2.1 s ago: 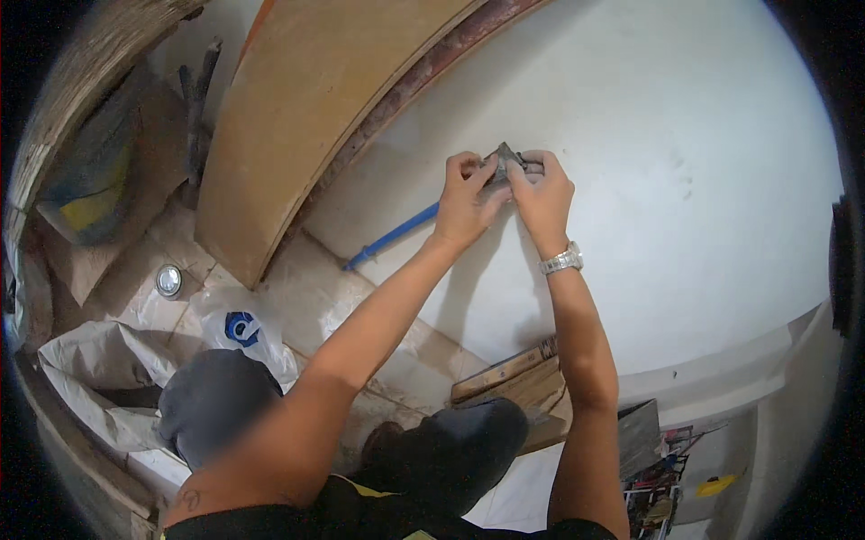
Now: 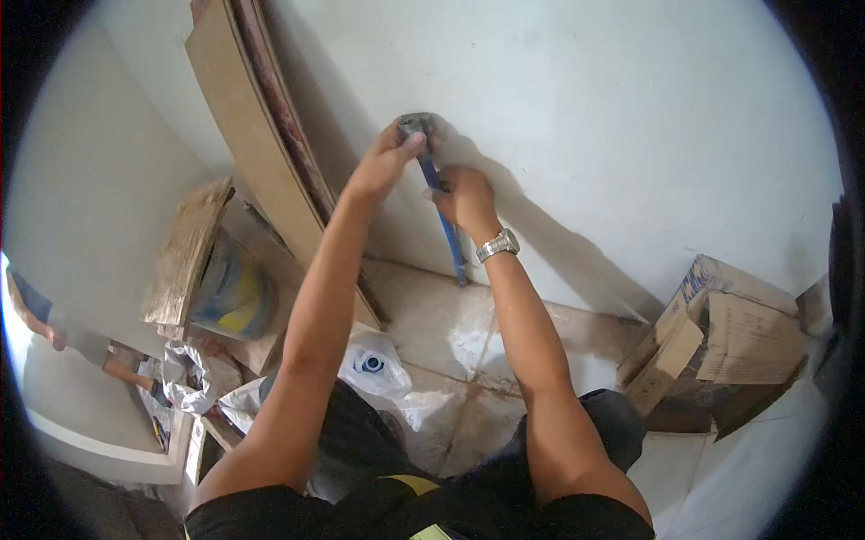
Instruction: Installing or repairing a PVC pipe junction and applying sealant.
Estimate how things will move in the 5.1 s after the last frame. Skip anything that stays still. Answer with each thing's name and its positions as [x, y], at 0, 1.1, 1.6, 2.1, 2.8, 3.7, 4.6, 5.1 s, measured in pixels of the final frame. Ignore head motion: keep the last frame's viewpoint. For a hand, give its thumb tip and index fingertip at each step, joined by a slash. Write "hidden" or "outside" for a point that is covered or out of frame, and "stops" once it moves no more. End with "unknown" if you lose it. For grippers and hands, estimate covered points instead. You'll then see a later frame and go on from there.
left hand: [426, 127]/[431, 125] [426, 144]/[433, 134] [420, 134]/[427, 131] [411, 124]/[413, 120] [424, 140]/[434, 132] [437, 132]/[428, 126] [406, 112]/[428, 112] [421, 123]/[429, 114]

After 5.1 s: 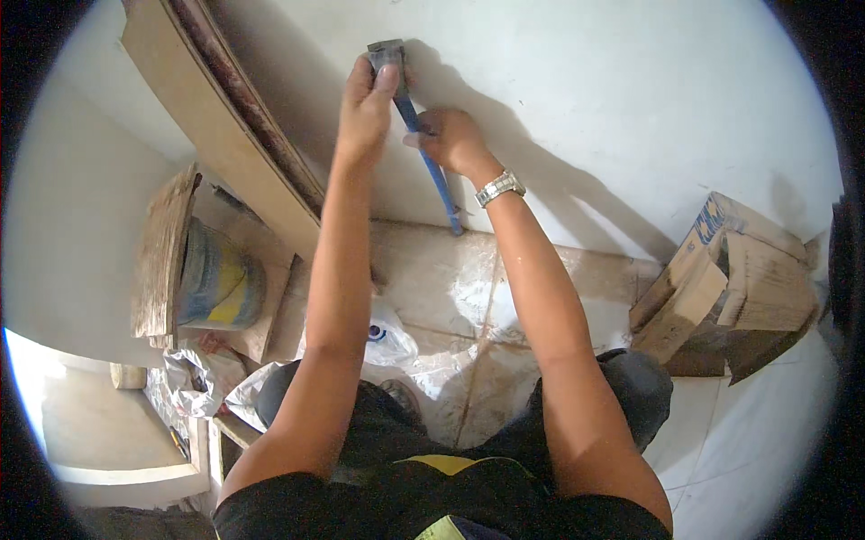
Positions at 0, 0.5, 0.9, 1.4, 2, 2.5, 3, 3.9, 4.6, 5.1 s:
folded gray sandpaper: [387, 62] [383, 59] [380, 59] [381, 62] [398, 54] [419, 68] [419, 62] [418, 52] [339, 169] [300, 247]
left hand: [391, 61]/[399, 51] [384, 57]/[392, 53] [385, 52]/[391, 45] [393, 77]/[391, 65] [405, 73]/[392, 54] [416, 74]/[423, 54] [404, 67]/[404, 51] [434, 42]/[417, 41] [222, 55]/[242, 39] [313, 239]/[326, 218]
right hand: [406, 137]/[423, 129] [409, 136]/[419, 125] [407, 137]/[415, 130] [408, 136]/[417, 129] [414, 133]/[427, 131] [416, 133]/[429, 126] [414, 134]/[428, 121] [435, 131]/[438, 121] [416, 132]/[436, 126] [396, 152]/[411, 152]

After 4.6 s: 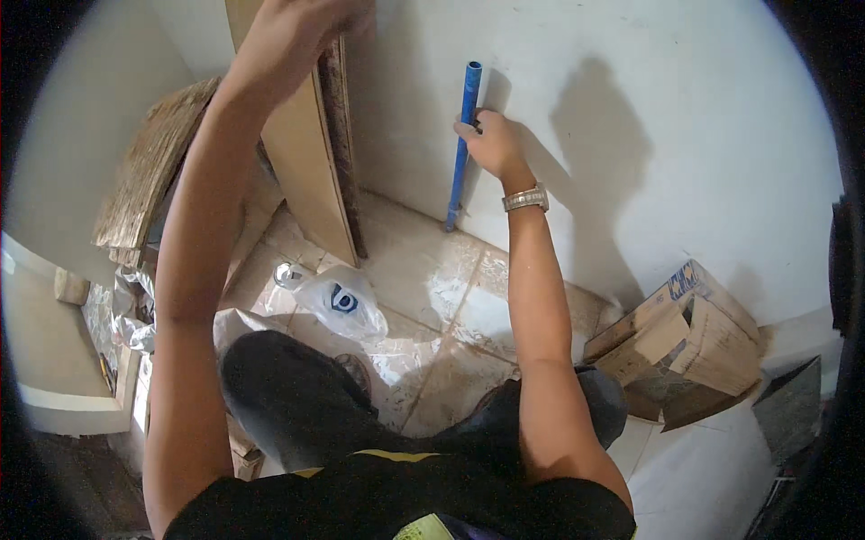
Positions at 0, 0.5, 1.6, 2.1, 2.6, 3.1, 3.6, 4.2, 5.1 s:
folded gray sandpaper: [365, 122] [284, 190] [612, 90] [611, 84] [471, 49] [456, 56] [402, 33] [445, 42] [433, 36]
left hand: outside [331, 189]/[345, 173] [486, 66]/[477, 58] [485, 81]/[463, 71] [490, 87]/[474, 70] [492, 91]/[480, 74] stops
right hand: [453, 122]/[470, 124] [436, 134]/[447, 139] [607, 87]/[609, 75] [611, 84]/[608, 73] [506, 51]/[495, 42] [504, 51]/[483, 46] [438, 34]/[452, 43] [489, 44]/[465, 34] [465, 22]/[463, 14]

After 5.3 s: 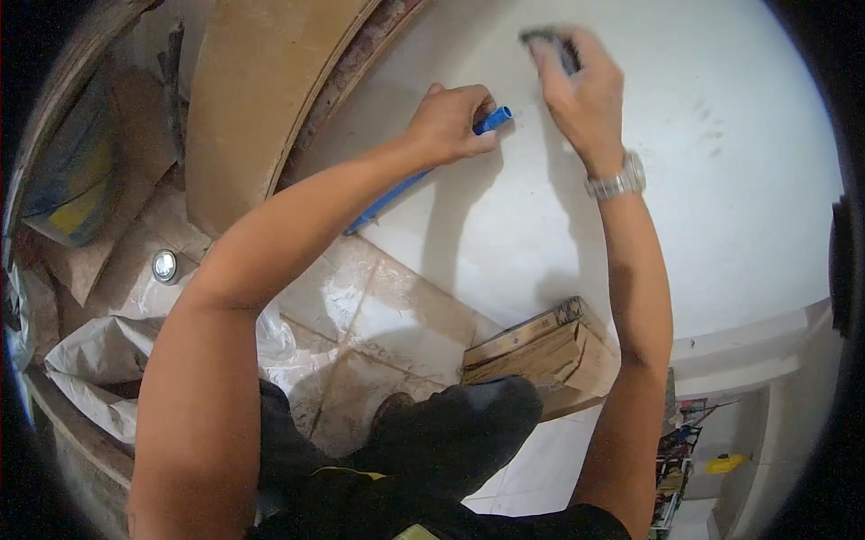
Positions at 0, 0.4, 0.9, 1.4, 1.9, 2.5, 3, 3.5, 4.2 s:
folded gray sandpaper: [551, 46] [528, 108] [602, 134] [374, 296] [309, 340] [239, 311] [234, 329] stops
translucent plastic bag of fittings: [273, 337] [273, 337] [273, 337] [273, 337] [273, 337] [227, 314] [237, 313] [232, 326] [215, 326]
left hand: [493, 137]/[488, 112] [496, 134]/[491, 111] [497, 134]/[491, 110] [484, 125]/[493, 101] [333, 215]/[361, 162] [225, 272]/[223, 252] [193, 315]/[213, 288] [182, 327]/[195, 281] [192, 294]/[197, 256]
right hand: [551, 46]/[554, 38] [525, 109]/[522, 104] [582, 132]/[575, 128] [365, 292]/[359, 284] [302, 331]/[291, 329] [256, 308]/[246, 292] [260, 303]/[259, 294] [243, 366]/[242, 364] [211, 302]/[203, 298]

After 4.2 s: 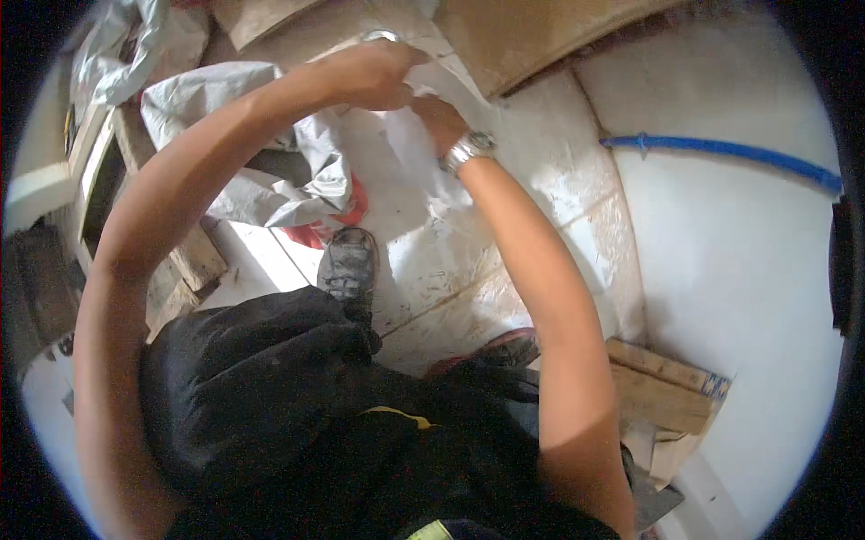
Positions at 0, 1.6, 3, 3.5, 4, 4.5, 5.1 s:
translucent plastic bag of fittings: [416, 135] [433, 101] [444, 153] stops
blue thread seal tape spool: hidden hidden [506, 84] [486, 86] [460, 48] [485, 58] [533, 61]
small blue PVC fitting: hidden hidden [576, 136] [563, 145] [560, 162] [559, 154] [561, 139]
small blue PVC fitting: hidden hidden hidden [441, 119] [426, 92] [425, 103] [419, 98]
left hand: [404, 87]/[433, 52] [376, 143]/[376, 132] [472, 74]/[466, 63] [481, 67]/[494, 60] [468, 39]/[485, 24] [464, 50]/[470, 61] [499, 54]/[488, 31]
right hand: [415, 114]/[407, 105] [399, 136]/[397, 137] [515, 120]/[525, 109] [505, 123]/[513, 116] [567, 92]/[535, 109] [569, 83]/[540, 99] [555, 61]/[532, 75]

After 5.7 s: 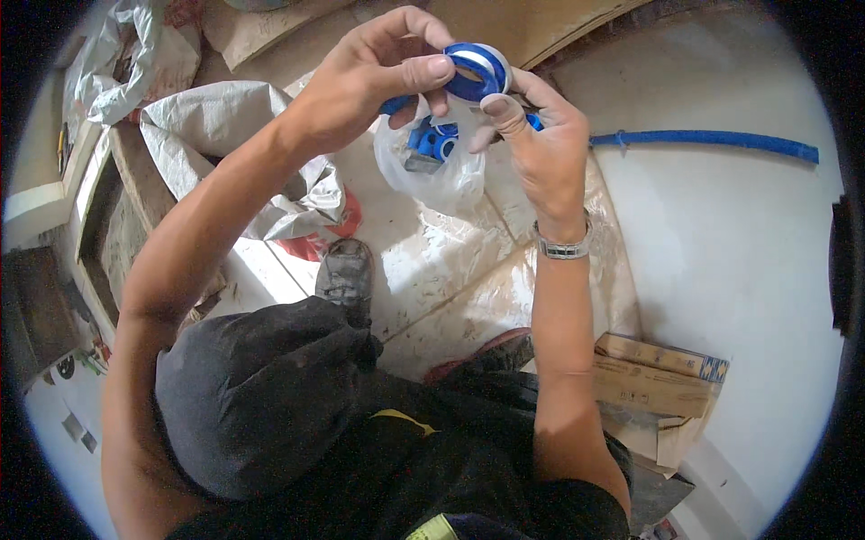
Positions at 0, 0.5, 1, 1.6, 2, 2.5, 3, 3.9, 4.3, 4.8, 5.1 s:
blue thread seal tape spool: [472, 73] [485, 75] [442, 77] [470, 116] [471, 99] [471, 95] [506, 100] [513, 77] [487, 70] [459, 89] [453, 98]
white tape cover ring: [496, 65] [488, 54] [443, 75] [469, 114] [472, 89] [458, 73] [486, 72] [475, 60] [457, 60] [460, 74] [454, 85]
small blue PVC fitting: [532, 121] [548, 120] [538, 126] [528, 132] [522, 135] [529, 134] [552, 144] [530, 142] [541, 122] [523, 131] [508, 124]
small blue PVC fitting: [395, 104] hidden hidden hidden hidden [397, 121] [412, 125] [413, 109] [406, 123] hidden hidden
left hand: [442, 50]/[446, 47] [482, 59]/[462, 43] [443, 70]/[439, 60] [446, 91]/[450, 77] [466, 95]/[458, 84] [447, 79]/[450, 93] [467, 74]/[470, 91] [448, 44]/[458, 68] [452, 65]/[459, 65] [453, 106]/[464, 87] [447, 99]/[446, 88]
right hand: [483, 96]/[478, 78] [503, 81]/[495, 62] [434, 126]/[445, 126] [503, 118]/[491, 127] [480, 100]/[480, 104] [486, 101]/[483, 82] [526, 91]/[527, 75] [532, 89]/[516, 94] [503, 85]/[501, 99] [475, 105]/[486, 111] [464, 106]/[470, 101]

